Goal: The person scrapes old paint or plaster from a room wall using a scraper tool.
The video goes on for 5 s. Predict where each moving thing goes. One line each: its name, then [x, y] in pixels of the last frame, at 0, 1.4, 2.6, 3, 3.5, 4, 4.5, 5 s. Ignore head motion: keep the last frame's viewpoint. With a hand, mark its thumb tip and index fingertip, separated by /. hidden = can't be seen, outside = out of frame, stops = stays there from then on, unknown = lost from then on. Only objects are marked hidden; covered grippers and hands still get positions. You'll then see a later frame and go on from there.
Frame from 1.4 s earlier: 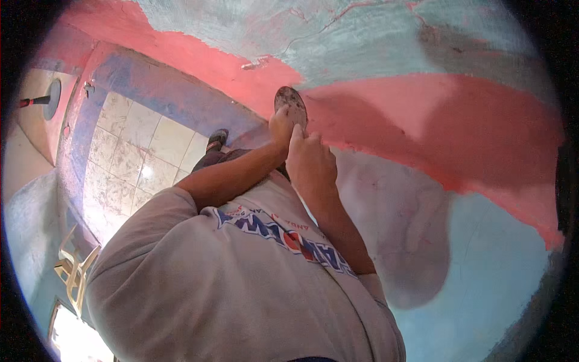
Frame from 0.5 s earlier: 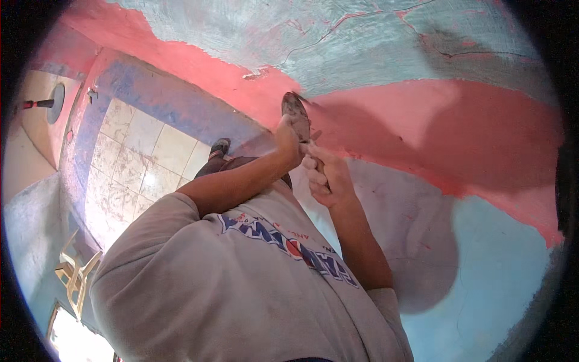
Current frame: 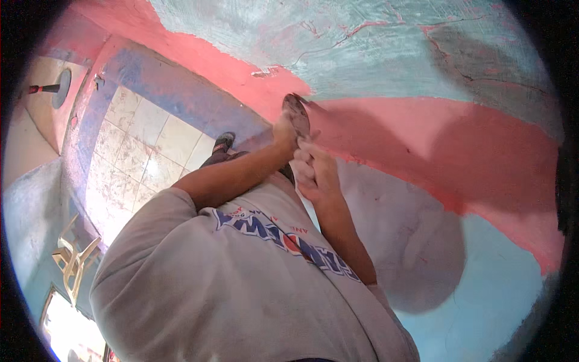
oval metal trowel with wooden handle: [299, 118] [306, 116] [312, 117] [311, 119] [297, 112] [303, 116] [292, 112] [292, 113]
left hand: [291, 114]/[302, 115] [301, 112]/[310, 117] [303, 115]/[311, 115] [297, 113]/[307, 115] [289, 111]/[300, 121] [286, 106]/[299, 110] [284, 107]/[292, 112] [277, 107]/[290, 108]
right hand: [305, 148]/[303, 146] [330, 147]/[322, 140] [320, 148]/[317, 143] [319, 154]/[313, 146] [309, 137]/[306, 135] [306, 141]/[305, 141] [299, 129]/[297, 126] [293, 141]/[295, 136]

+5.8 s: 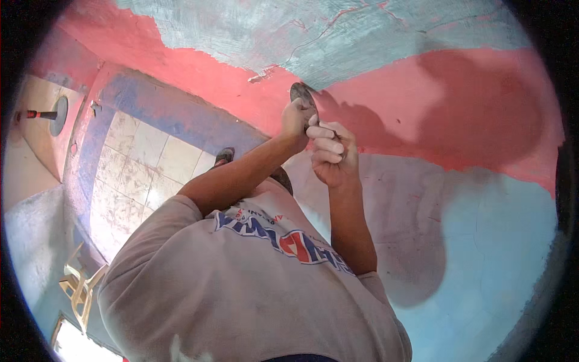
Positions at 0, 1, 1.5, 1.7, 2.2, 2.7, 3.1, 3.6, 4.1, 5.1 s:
oval metal trowel with wooden handle: [307, 101] [300, 106] [310, 108] [297, 108] [310, 109] [311, 110] [304, 111] [294, 109] [290, 108] [295, 110]
left hand: [302, 104]/[310, 107] [293, 112]/[292, 113] [293, 114]/[296, 118] [289, 111]/[292, 117] [293, 111]/[293, 118] [292, 117]/[290, 122] [286, 115]/[287, 123] [278, 112]/[279, 119] [281, 110]/[291, 113] [282, 114]/[284, 118]
right hand: [329, 123]/[321, 120] [313, 131]/[304, 124] [316, 130]/[315, 129] [305, 122]/[301, 118] [314, 126]/[313, 123] [312, 133]/[311, 129] [305, 129]/[305, 126] [296, 126]/[297, 123] [289, 125]/[289, 123] [296, 128]/[296, 125]

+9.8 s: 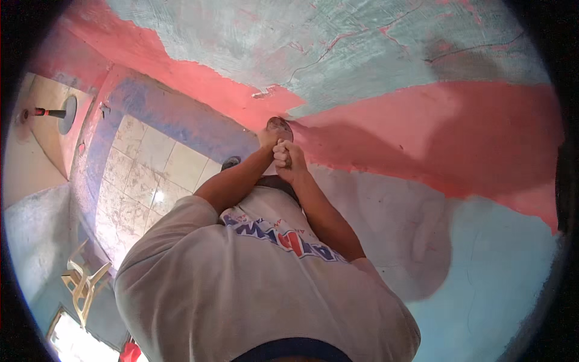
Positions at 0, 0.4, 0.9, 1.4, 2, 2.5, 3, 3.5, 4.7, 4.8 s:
left hand: [280, 130]/[278, 133] [284, 133]/[282, 134] [282, 135]/[284, 136] [291, 138]/[291, 145] [290, 140]/[289, 143] [287, 138]/[284, 144] [283, 139]/[282, 142] [285, 140]/[283, 142] [275, 137]/[274, 136] [279, 143]/[278, 141]

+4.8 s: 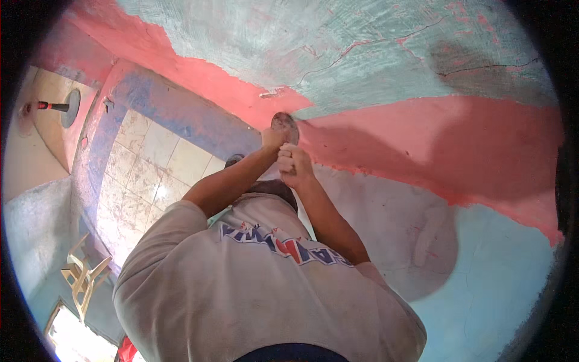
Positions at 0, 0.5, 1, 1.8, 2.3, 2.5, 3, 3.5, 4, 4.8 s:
oval metal trowel with wooden handle: [287, 129] [304, 128] [277, 119] [286, 125] [291, 132] [288, 130] [286, 132] [290, 130] [300, 126] [302, 134]
left hand: [286, 140]/[284, 138] [299, 132]/[297, 133] [279, 125]/[276, 128] [277, 126]/[272, 125] [281, 135]/[279, 134] [284, 131]/[279, 133] [283, 130]/[277, 131] [278, 135]/[277, 135] [295, 142]/[291, 139] [294, 133]/[293, 133]
right hand: [285, 148]/[290, 150] [300, 142]/[306, 149] [281, 134]/[287, 141] [277, 136]/[283, 145] [287, 143]/[291, 152] [283, 141]/[287, 149] [282, 141]/[285, 150] [286, 139]/[291, 145] [304, 138]/[307, 141] [291, 150]/[294, 156]

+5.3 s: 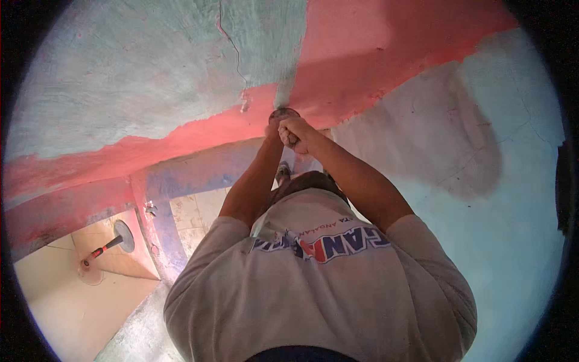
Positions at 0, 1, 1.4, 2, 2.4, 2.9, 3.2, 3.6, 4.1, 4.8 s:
oval metal trowel with wooden handle: [284, 115] [292, 121] [286, 120] [300, 104] [298, 95] [298, 98] [288, 99] [299, 98] [295, 100] [310, 98]
left hand: [289, 125]/[283, 125] [287, 128]/[288, 124] [283, 125]/[287, 123] [303, 108]/[303, 103] [311, 95]/[306, 88] [303, 100]/[302, 91] [300, 101]/[296, 90] [305, 101]/[298, 89] [307, 103]/[304, 92] [318, 109]/[286, 87]
right hand: [277, 130]/[282, 131] [289, 133]/[296, 136] [295, 127]/[293, 136] [311, 100]/[303, 101] [301, 86]/[291, 89] [309, 92]/[297, 94] [297, 90]/[284, 91] [308, 92]/[294, 93] [305, 97]/[296, 99] [310, 93]/[299, 98]

